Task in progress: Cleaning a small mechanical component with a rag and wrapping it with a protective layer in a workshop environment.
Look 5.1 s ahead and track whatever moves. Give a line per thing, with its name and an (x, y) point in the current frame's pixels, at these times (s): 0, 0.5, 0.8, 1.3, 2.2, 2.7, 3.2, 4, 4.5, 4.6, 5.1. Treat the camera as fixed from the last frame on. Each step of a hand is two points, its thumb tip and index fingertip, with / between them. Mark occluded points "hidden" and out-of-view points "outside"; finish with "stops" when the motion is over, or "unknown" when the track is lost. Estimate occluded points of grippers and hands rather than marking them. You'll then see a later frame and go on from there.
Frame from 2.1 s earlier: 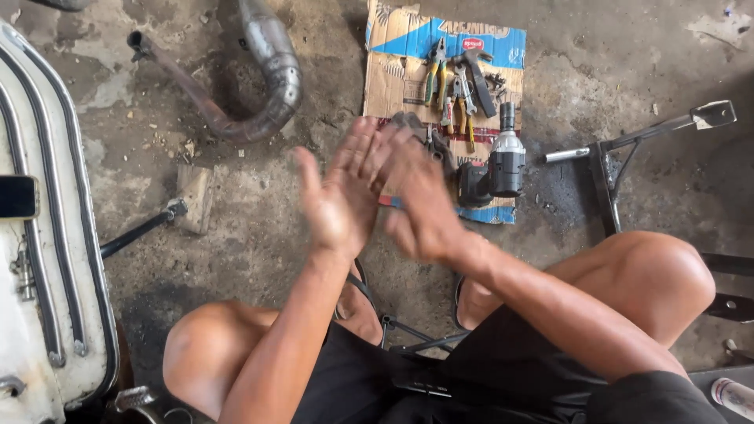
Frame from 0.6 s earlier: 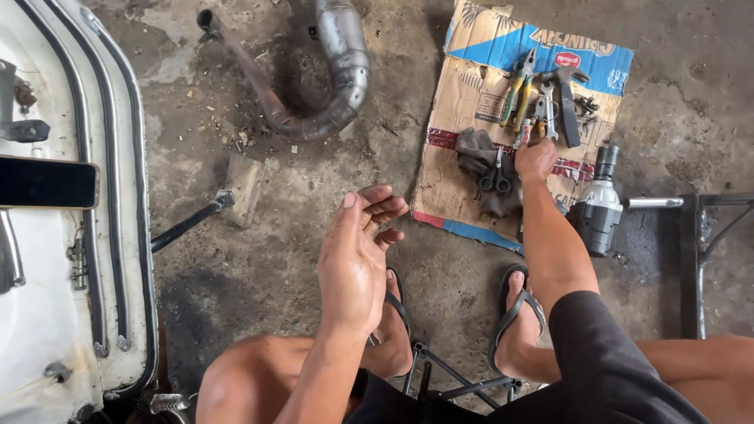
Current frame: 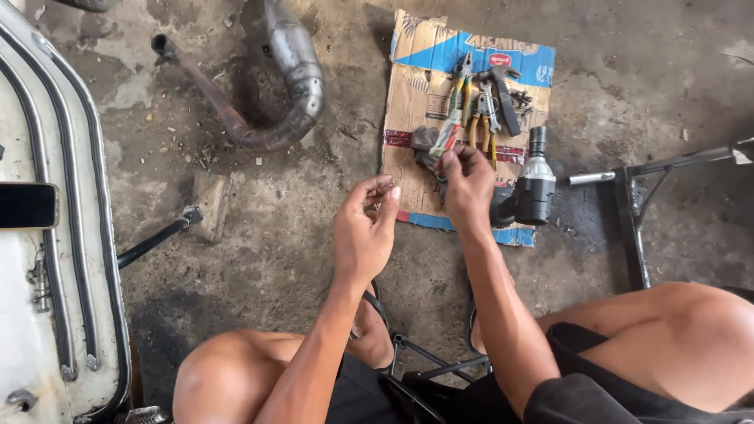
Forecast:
small silver and red squeeze tube: (447, 137) (419, 182) (424, 217) (420, 234) (426, 217) (437, 217) (432, 218) (440, 215) (442, 216) (441, 214) (435, 214)
left hand: (398, 192)/(392, 182) (411, 206)/(411, 204) (402, 228)/(406, 223) (408, 232)/(411, 226) (408, 216)/(403, 225) (414, 223)/(414, 225) (410, 219)/(407, 226) (419, 220)/(426, 207) (427, 218)/(428, 205) (434, 221)/(429, 207) (420, 216)/(415, 203)
right hand: (450, 152)/(448, 153) (430, 199)/(431, 188) (447, 204)/(441, 194) (436, 224)/(433, 221) (452, 213)/(448, 212) (464, 211)/(458, 211) (461, 217)/(456, 215) (469, 214)/(462, 214) (465, 216)/(455, 212) (469, 216)/(458, 209) (458, 217)/(450, 210)

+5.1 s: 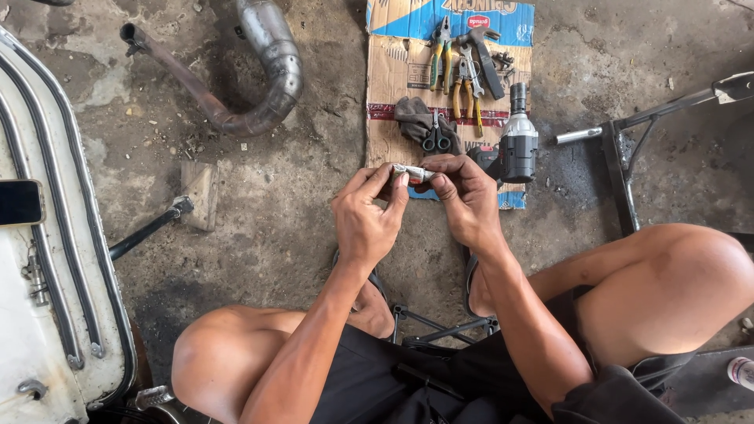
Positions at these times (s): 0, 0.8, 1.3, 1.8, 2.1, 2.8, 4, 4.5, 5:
small silver and red squeeze tube: (413, 173) (440, 144) (465, 125) (461, 123) (461, 123) (461, 123) (461, 123) (461, 123) hidden
left hand: (399, 177)/(393, 164) (359, 153)/(354, 133) (360, 155)/(356, 137) (333, 150)/(356, 140) (309, 165)/(360, 141) (312, 149)/(350, 140) (390, 200)/(378, 181) (389, 201)/(379, 186) (395, 205)/(386, 189)
right hand: (437, 174)/(430, 169) (453, 143)/(454, 145) (466, 133)/(467, 134) (372, 207)/(355, 152) (382, 179)/(374, 136) (381, 207)/(382, 198) (472, 122)/(493, 118) (482, 139)/(486, 149) (473, 136)/(483, 134)

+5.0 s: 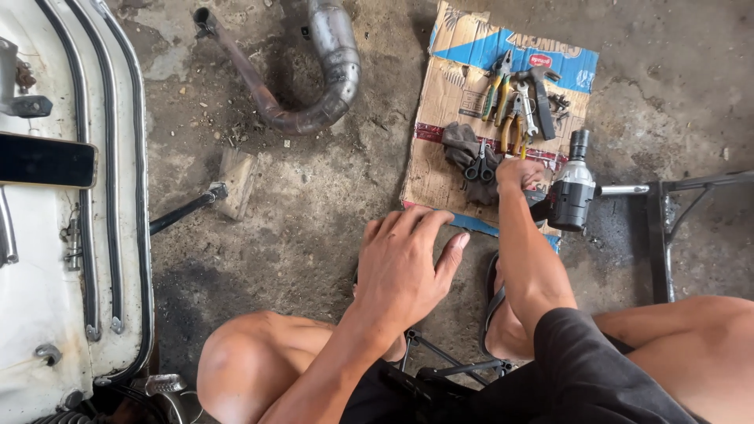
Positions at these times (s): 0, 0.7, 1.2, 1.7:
yellow-handled wire brush: (523, 150) (479, 67) (425, 7) (366, 22)
left hand: (463, 238)/(450, 219) (481, 364)/(470, 287) (283, 212)/(275, 187) (275, 113)/(285, 139)
right hand: (512, 170)/(523, 171) (476, 96)/(483, 93) (444, 49)/(454, 10) (367, 53)/(385, 60)

